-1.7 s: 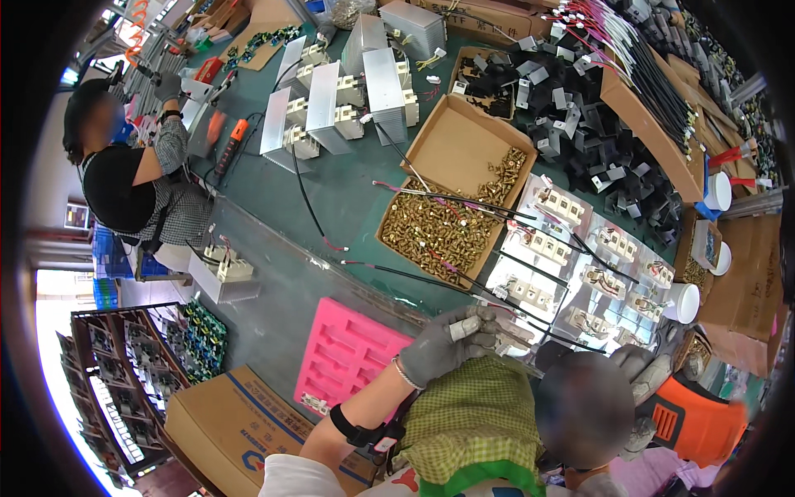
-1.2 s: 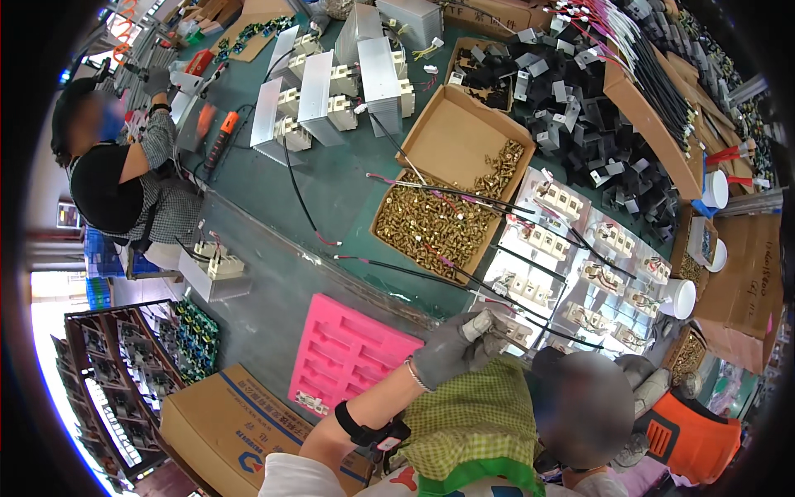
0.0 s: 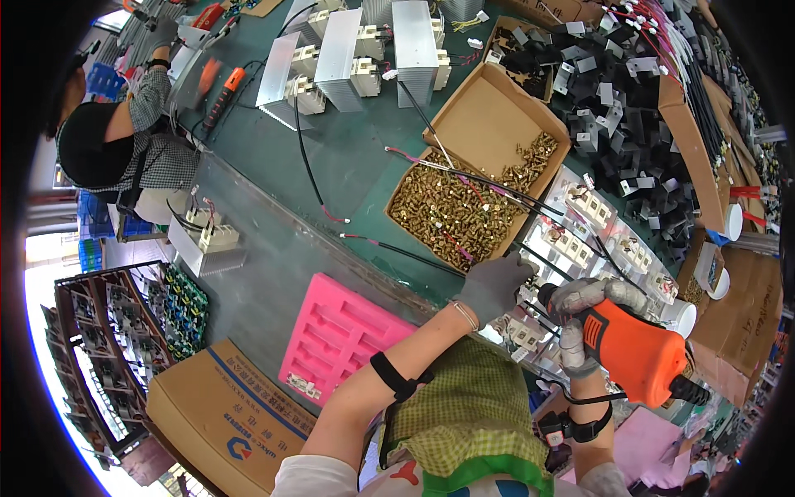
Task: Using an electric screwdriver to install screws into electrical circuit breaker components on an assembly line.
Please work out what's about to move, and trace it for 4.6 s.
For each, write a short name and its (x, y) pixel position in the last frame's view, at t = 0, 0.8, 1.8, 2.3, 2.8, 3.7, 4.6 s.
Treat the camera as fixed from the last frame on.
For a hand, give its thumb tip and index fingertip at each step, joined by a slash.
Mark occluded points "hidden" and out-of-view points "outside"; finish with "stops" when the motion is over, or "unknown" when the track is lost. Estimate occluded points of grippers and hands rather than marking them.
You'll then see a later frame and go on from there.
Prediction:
orange electric screwdriver: (624, 344) (625, 331) (668, 385) (658, 378) (640, 386) (590, 337) (662, 351)
handful of brass screws: hidden hidden (511, 143) (494, 152) (439, 246) hidden (387, 252)
left hand: (508, 295)/(532, 269) (519, 161)/(524, 142) (514, 141)/(515, 139) (483, 139)/(502, 141) (437, 233)/(446, 227) (358, 235)/(364, 242) (376, 244)/(387, 244)
right hand: (567, 324)/(611, 286) (572, 313)/(614, 273) (646, 378)/(690, 335) (626, 364)/(671, 328) (597, 378)/(654, 337) (595, 340)/(596, 299) (617, 336)/(652, 303)

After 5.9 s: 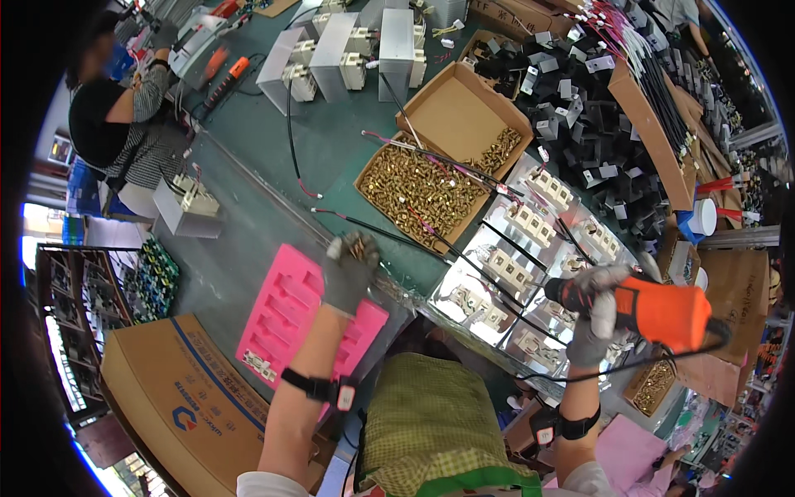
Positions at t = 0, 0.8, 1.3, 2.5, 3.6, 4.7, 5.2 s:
orange electric screwdriver: (643, 309) (624, 305) (672, 405) (663, 389) (691, 435) (685, 443) (675, 450)
handful of brass screws: (356, 246) (425, 300) (481, 306) hidden hidden hidden hidden
left hand: (340, 236)/(357, 232) (420, 297)/(430, 289) (475, 284)/(486, 296) (527, 309)/(551, 292) (561, 321)/(565, 325) (544, 333)/(550, 346) (558, 328)/(554, 348)
right hand: (601, 287)/(641, 257) (599, 306)/(603, 285) (666, 467)/(697, 399) (642, 363)/(672, 353) (677, 450)/(675, 425) (659, 460)/(664, 436) (650, 469)/(656, 443)

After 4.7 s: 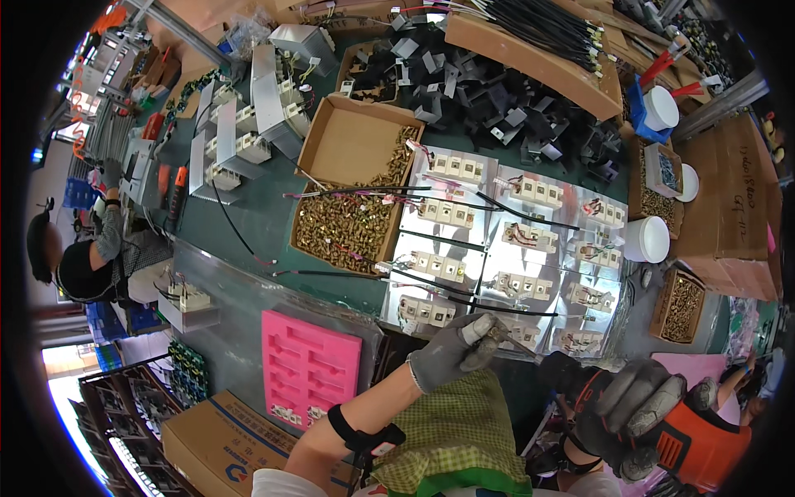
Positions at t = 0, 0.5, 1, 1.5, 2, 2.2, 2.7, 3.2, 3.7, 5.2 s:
orange electric screwdriver: (671, 431) (663, 436) (661, 355) (629, 328) (603, 326) (597, 355) (567, 328) (600, 298) (621, 324) (630, 329)
left hand: (486, 319)/(504, 329) (502, 309)/(511, 328) (499, 301)/(499, 273) (502, 293)/(505, 276) (498, 293)/(505, 278) (499, 291)/(508, 279) (499, 293)/(505, 275) (439, 339)/(456, 322) (440, 355)/(451, 352) (408, 347)/(418, 344)
right hand: (626, 459)/(638, 422) (624, 466)/(635, 428) (636, 357)/(652, 318) (590, 324)/(635, 264) (569, 327)/(612, 266) (593, 331)/(586, 301) (526, 321)/(572, 274) (548, 288)/(592, 248) (567, 301)/(598, 272) (589, 307)/(624, 289)

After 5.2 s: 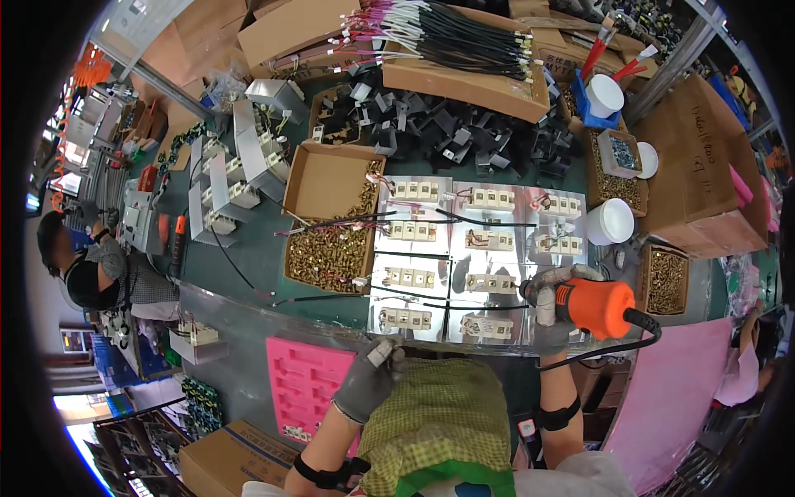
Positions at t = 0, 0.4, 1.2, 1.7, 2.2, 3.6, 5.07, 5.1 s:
orange electric screwdriver: (589, 303) (595, 299) (647, 344) (715, 377) (713, 349) (661, 306) (700, 363) (701, 364)
left hand: (388, 346)/(397, 344) (352, 343)/(359, 337) (488, 342)/(496, 338) (548, 320)/(559, 321) (530, 304)/(528, 284) (533, 299)/(533, 282) (547, 315)/(561, 321) (548, 315)/(562, 321)
right hand: (543, 290)/(576, 268) (541, 282)/(577, 261) (593, 348)/(651, 283) (697, 396)/(731, 331) (694, 363)/(724, 317) (626, 307)/(654, 269) (695, 393)/(686, 358) (695, 393)/(686, 358)

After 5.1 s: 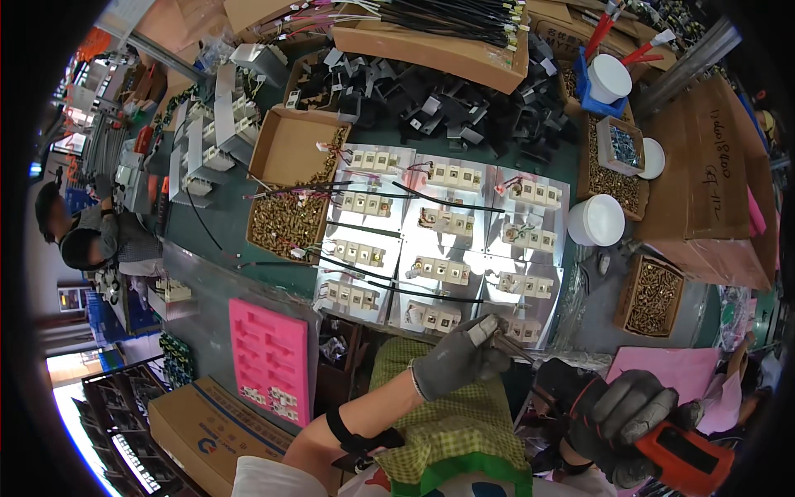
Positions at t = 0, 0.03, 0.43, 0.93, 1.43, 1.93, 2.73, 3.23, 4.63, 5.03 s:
orange electric screwdriver: (652, 439) (652, 440) (658, 439) (657, 369) (623, 318) (607, 307) (592, 303) (620, 342) (641, 332) (640, 309)
left hand: (492, 318)/(510, 328) (493, 319)/(510, 328) (494, 313)/(509, 325) (495, 293)/(499, 271) (502, 287)/(511, 265) (496, 296)/(499, 270) (513, 305)/(507, 276) (507, 292)/(513, 274) (496, 292)/(504, 262) (473, 314)/(481, 284)
right hand: (631, 476)/(637, 425) (632, 475)/(637, 425) (626, 466)/(668, 403) (633, 374)/(669, 317) (577, 317)/(610, 265) (549, 300)/(583, 258) (547, 294)/(585, 254) (576, 316)/(623, 273) (599, 313)/(632, 285) (587, 292)/(623, 268)

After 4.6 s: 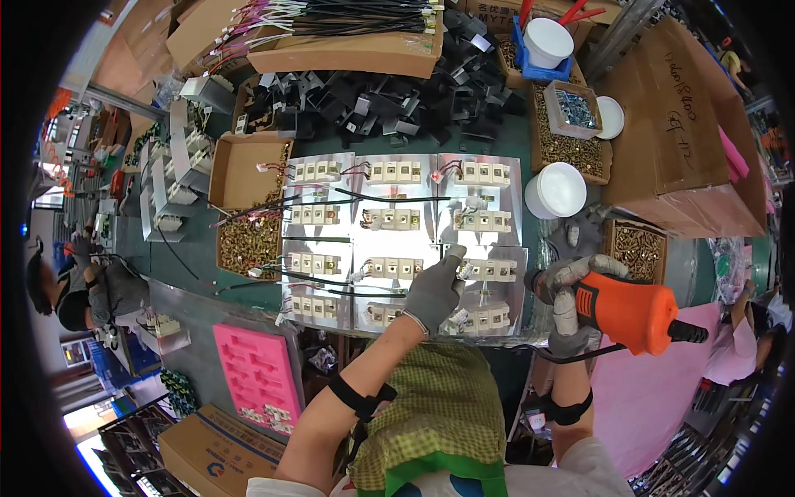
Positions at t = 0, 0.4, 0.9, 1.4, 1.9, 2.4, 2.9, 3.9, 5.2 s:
orange electric screwdriver: (612, 306) (608, 279) (598, 266) (592, 269) (597, 269) (590, 266) (603, 240) (594, 233) (578, 241)
left hand: (459, 282)/(462, 249) (435, 307)/(437, 276) (455, 341)/(449, 309) (460, 327)/(452, 315) (456, 326)/(453, 305) (442, 356)/(434, 321) (398, 392)/(393, 388) (368, 452)/(367, 450) (371, 451)/(370, 450)
right hand: (558, 291)/(594, 255) (544, 269)/(582, 238) (533, 267)/(560, 235) (539, 269)/(556, 235) (532, 267)/(565, 235) (542, 269)/(554, 239) (544, 248)/(567, 226) (534, 249)/(550, 240) (525, 252)/(535, 252)

